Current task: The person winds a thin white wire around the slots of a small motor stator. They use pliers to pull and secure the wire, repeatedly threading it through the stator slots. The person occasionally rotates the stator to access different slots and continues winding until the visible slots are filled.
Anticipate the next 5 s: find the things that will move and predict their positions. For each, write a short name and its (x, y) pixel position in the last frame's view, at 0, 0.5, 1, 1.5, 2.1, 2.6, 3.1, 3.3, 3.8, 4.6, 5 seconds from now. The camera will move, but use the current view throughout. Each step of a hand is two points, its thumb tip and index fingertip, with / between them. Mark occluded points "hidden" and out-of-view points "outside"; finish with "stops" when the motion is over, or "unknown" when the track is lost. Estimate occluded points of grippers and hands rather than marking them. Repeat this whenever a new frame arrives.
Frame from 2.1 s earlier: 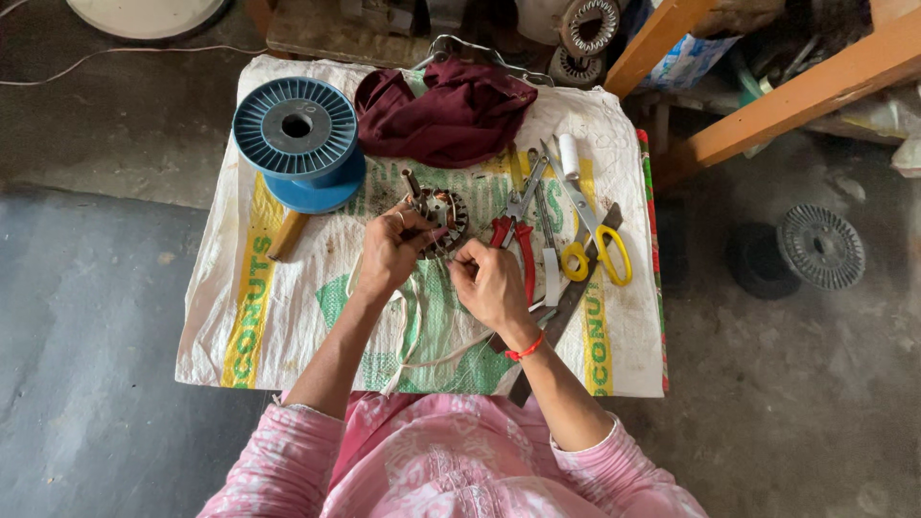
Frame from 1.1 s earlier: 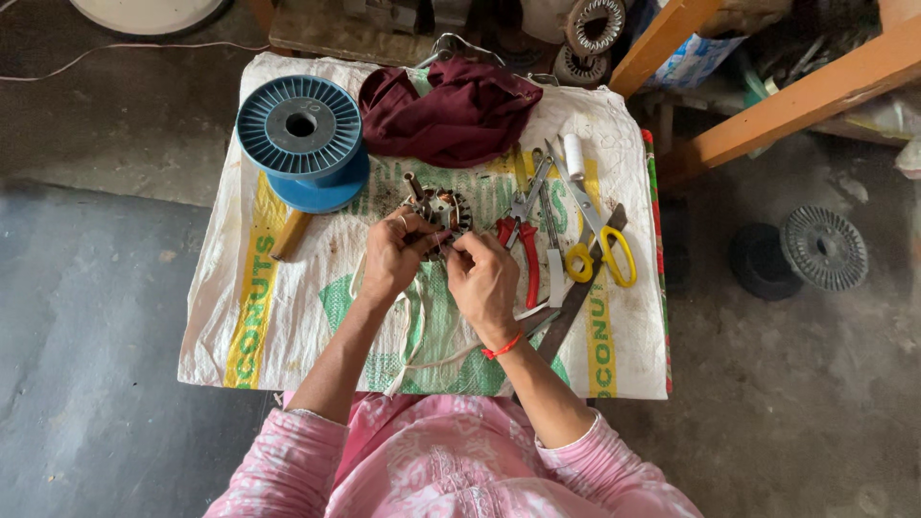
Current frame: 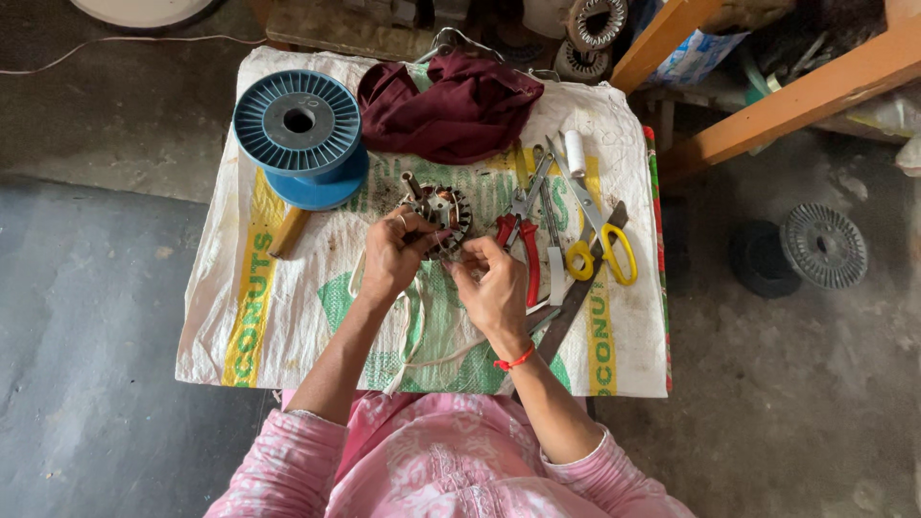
thin white thread: (445, 268) (450, 269) (440, 264) (452, 285) (460, 278) (463, 277) (465, 276) (464, 276) (463, 276) (464, 267) (458, 246)
right hand: (454, 262)/(463, 249) (460, 263)/(461, 265) (447, 251)/(452, 255) (439, 249)/(468, 195) (446, 255)/(423, 160) (442, 266)/(408, 160) (441, 264)/(415, 162) (442, 263)/(416, 165) (446, 258)/(418, 163) (436, 209)/(427, 159) (441, 172)/(451, 143)

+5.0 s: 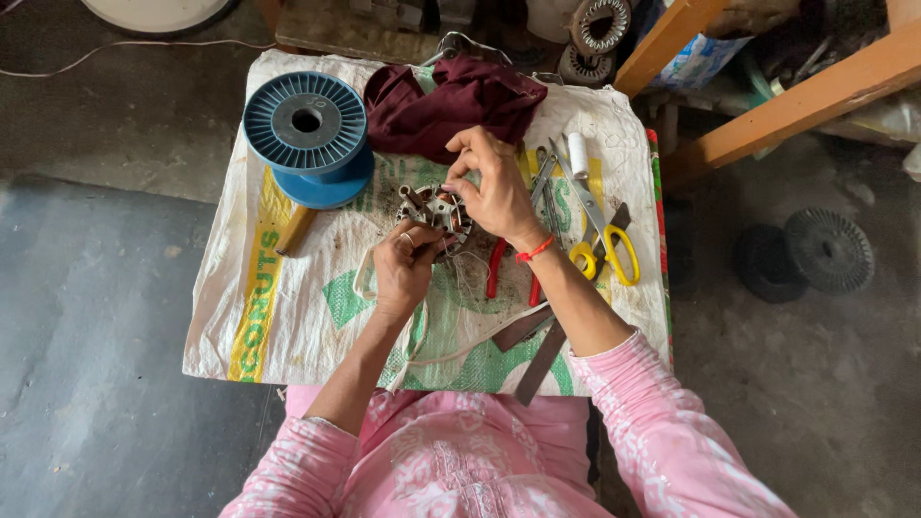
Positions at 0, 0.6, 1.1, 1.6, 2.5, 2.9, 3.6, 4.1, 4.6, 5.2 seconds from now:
thin white thread: (462, 252) (526, 195) (531, 239) (463, 273) (476, 199) (453, 229) (446, 245) (464, 219) (467, 232) (472, 232)
small orange needle: hidden (661, 127) (664, 145) hidden hidden hidden hidden hidden hidden hidden
right hand: (447, 178)/(457, 149) (752, 68)/(820, 69) (699, 148)/(723, 162) (470, 240)/(473, 220) (497, 163)/(502, 150) (455, 246)/(468, 223) (453, 248)/(454, 249) (472, 230)/(470, 222) (481, 235)/(479, 222) (486, 232)/(481, 225)

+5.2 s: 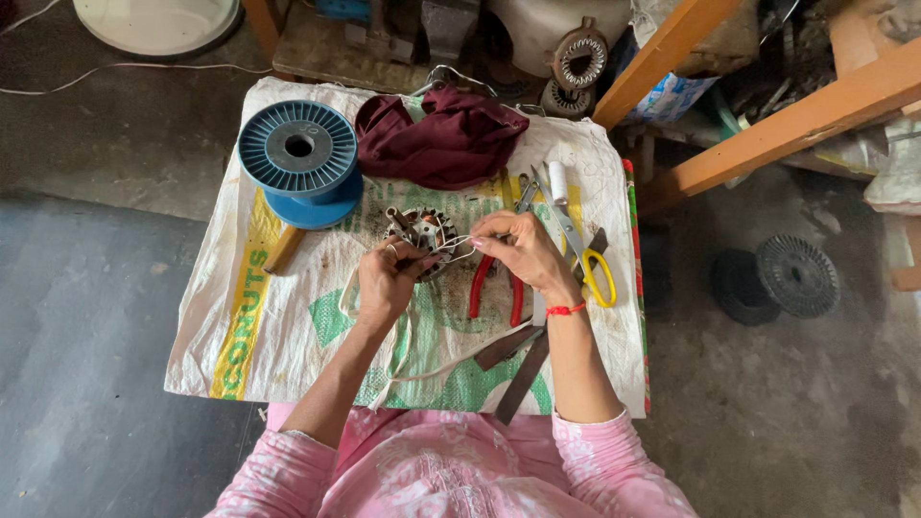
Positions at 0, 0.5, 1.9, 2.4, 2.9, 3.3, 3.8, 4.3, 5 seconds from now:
thin white thread: (460, 248) (450, 261) (446, 267) (465, 261) (445, 253) (444, 253) (448, 242) (467, 238) (454, 253)
right hand: (473, 248)/(469, 241) (467, 258)/(469, 252) (451, 275)/(455, 275) (475, 230)/(483, 230) (452, 261)/(457, 253) (448, 261)/(452, 256) (455, 237)/(458, 228) (486, 248)/(489, 238) (463, 258)/(465, 259)

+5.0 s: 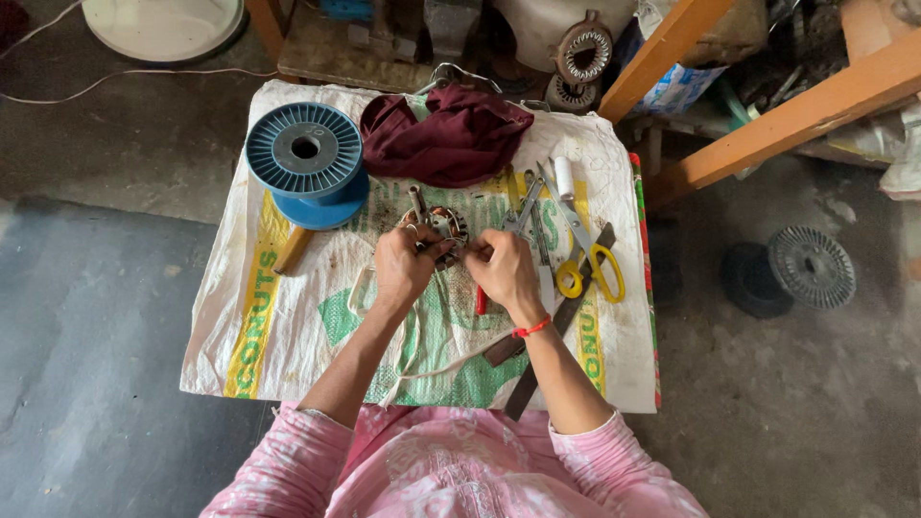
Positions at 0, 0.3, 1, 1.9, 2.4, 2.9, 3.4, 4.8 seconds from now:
thin white thread: (460, 248) (461, 241) (464, 248) (465, 233) (476, 238) (495, 226) (483, 210) (483, 248)
right hand: (470, 252)/(472, 254) (474, 241)/(481, 249) (475, 249)/(475, 246) (482, 235)/(481, 240) (501, 231)/(498, 233) (540, 216)/(528, 212) (565, 196)/(526, 176) (497, 198)/(498, 194)

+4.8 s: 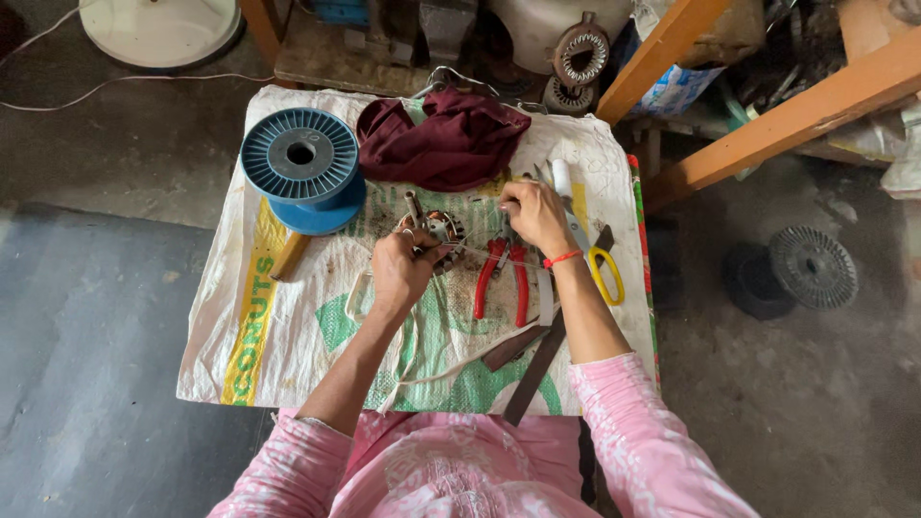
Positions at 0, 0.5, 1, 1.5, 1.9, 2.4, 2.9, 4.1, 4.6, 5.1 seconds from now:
thin white thread: (482, 252) (489, 254) (467, 250) (469, 256) (531, 239) (465, 249) (451, 251) (464, 256) (465, 235) (491, 252)
right hand: (496, 200)/(497, 196) (498, 201)/(492, 175) (462, 255)/(478, 243) (492, 260)/(495, 258) (618, 226)/(631, 225) (468, 258)/(474, 237) (461, 254)/(466, 249) (478, 278)/(484, 273) (484, 227)/(485, 230) (539, 206)/(539, 212)

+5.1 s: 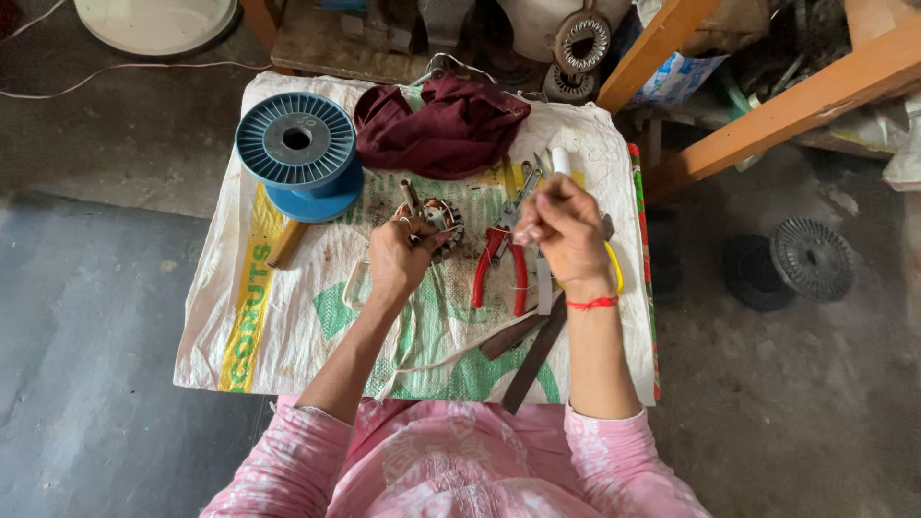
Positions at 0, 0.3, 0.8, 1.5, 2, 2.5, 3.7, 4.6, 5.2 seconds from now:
thin white thread: (489, 237) (451, 229) (450, 230) (444, 219) (440, 224) (442, 217) (451, 236) (453, 220) (459, 223)
right hand: (538, 191)/(538, 198) (538, 209)/(551, 189) (463, 228)/(469, 225) (445, 194)/(452, 202) (430, 193)/(439, 203) (429, 185)/(438, 194) (453, 202)/(463, 210) (451, 237)/(457, 248) (454, 178)/(468, 188)

